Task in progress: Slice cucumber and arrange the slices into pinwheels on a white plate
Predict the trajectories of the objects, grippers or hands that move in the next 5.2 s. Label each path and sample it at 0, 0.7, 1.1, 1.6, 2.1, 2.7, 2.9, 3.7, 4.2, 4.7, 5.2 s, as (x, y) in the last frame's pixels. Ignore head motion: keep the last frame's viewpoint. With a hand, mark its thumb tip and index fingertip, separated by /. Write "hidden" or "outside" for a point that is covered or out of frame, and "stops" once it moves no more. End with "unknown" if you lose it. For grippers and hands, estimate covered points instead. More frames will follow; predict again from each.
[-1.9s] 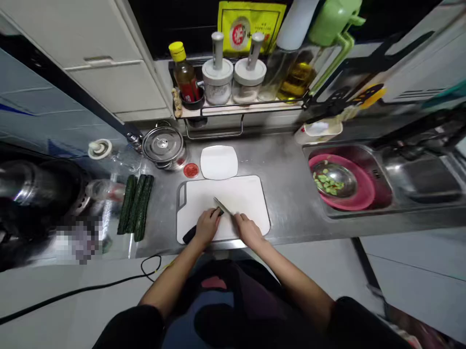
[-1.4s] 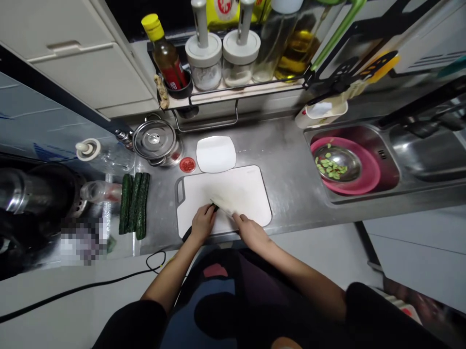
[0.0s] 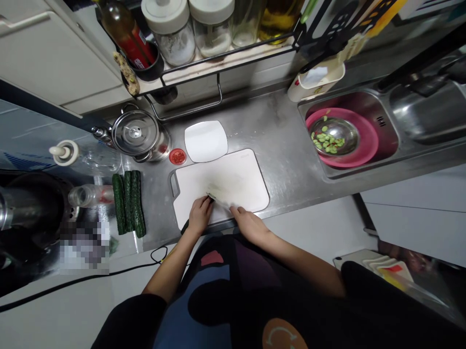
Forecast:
kitchen knife with black handle: (230, 208) (228, 208) (225, 205) (222, 202) (221, 200) (227, 207) (227, 209) (226, 208) (224, 204) (220, 202) (221, 200)
right hand: (241, 218)/(231, 214) (239, 216)/(230, 213) (236, 212)/(227, 211) (231, 207)/(223, 208) (230, 207)/(221, 205) (240, 216)/(230, 214) (239, 216)/(230, 214) (238, 214)/(228, 213) (235, 212)/(226, 211) (230, 207)/(222, 207) (231, 207)/(222, 205)

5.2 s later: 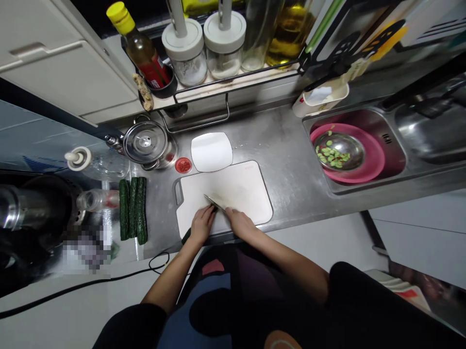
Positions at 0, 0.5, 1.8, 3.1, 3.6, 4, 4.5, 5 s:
kitchen knife with black handle: (225, 210) (230, 219) (229, 218) (225, 208) (229, 218) (228, 219) (228, 218) (225, 215)
right hand: (235, 219)/(226, 216) (242, 229)/(231, 225) (240, 226)/(231, 224) (235, 216)/(227, 212) (240, 227)/(230, 225) (239, 226)/(230, 224) (239, 225)/(229, 224) (237, 222)/(228, 222)

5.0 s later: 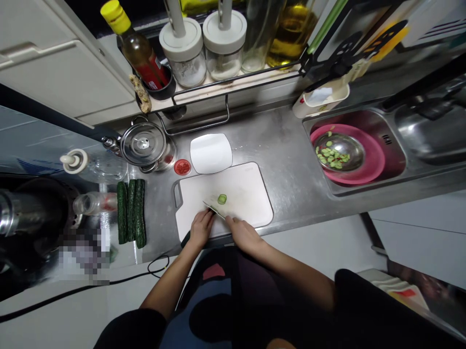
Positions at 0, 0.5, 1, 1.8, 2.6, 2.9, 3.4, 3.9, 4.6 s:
right hand: (237, 225)/(228, 225) (231, 220)/(223, 219) (236, 224)/(227, 221) (239, 228)/(229, 227) (230, 222)/(223, 221) (228, 219)/(221, 218) (238, 227)/(228, 225) (238, 228)/(229, 227) (235, 226)/(226, 225)

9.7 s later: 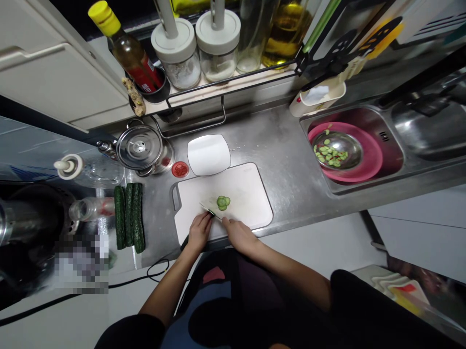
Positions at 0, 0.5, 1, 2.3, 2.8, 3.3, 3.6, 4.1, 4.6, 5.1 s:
kitchen knife with black handle: (222, 220) (218, 217) (226, 219) (224, 223) (221, 220) (217, 216) (220, 215) (232, 214) (241, 210) (263, 219)
dark green cucumber: (196, 230) (196, 230) (196, 230) (196, 230) (196, 229) (196, 229) (195, 230) (179, 219) stops
left hand: (211, 220)/(213, 214) (210, 220)/(213, 214) (211, 220)/(213, 214) (210, 220)/(213, 215) (211, 220)/(212, 215) (210, 220)/(212, 214) (209, 224)/(212, 215) (179, 206)/(176, 198) (230, 220)/(235, 210) (224, 212)/(228, 200)
right hand: (231, 227)/(223, 226) (227, 223)/(220, 222) (236, 227)/(227, 223) (235, 231)/(226, 229) (230, 225)/(222, 224) (225, 222)/(218, 220) (227, 223)/(220, 220) (237, 220)/(228, 213) (243, 218)/(234, 210) (268, 228)/(256, 219)

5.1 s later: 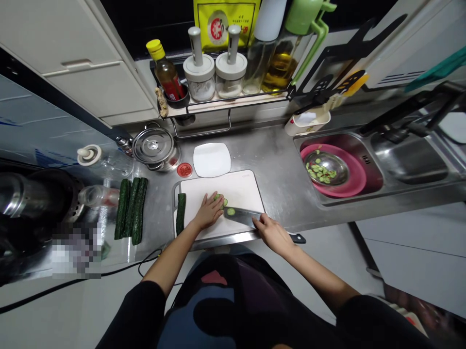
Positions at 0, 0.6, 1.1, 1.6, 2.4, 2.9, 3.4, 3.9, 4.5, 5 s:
kitchen knife with black handle: (257, 219) (256, 220) (239, 226) (235, 223) (225, 218) (222, 217) (222, 217) (220, 216) (231, 223) (238, 222)
round cucumber slice: hidden hidden hidden (211, 194) (208, 202) (208, 201) (208, 201) (208, 201) (208, 201) (203, 188)
left hand: (222, 211)/(226, 201) (222, 214)/(227, 207) (215, 197)/(213, 195) (209, 195)/(208, 193) (206, 208)/(205, 201) (205, 206)/(207, 201) (205, 206)/(207, 201) (205, 206)/(207, 200) (207, 204)/(206, 201) (200, 188)/(202, 184)
right hand: (261, 227)/(251, 219) (259, 226)/(250, 218) (254, 236)/(244, 234) (244, 231)/(237, 229) (236, 230)/(228, 226) (233, 228)/(225, 226) (233, 227)/(224, 225) (231, 226)/(223, 225) (243, 239)/(234, 234) (249, 235)/(243, 232)

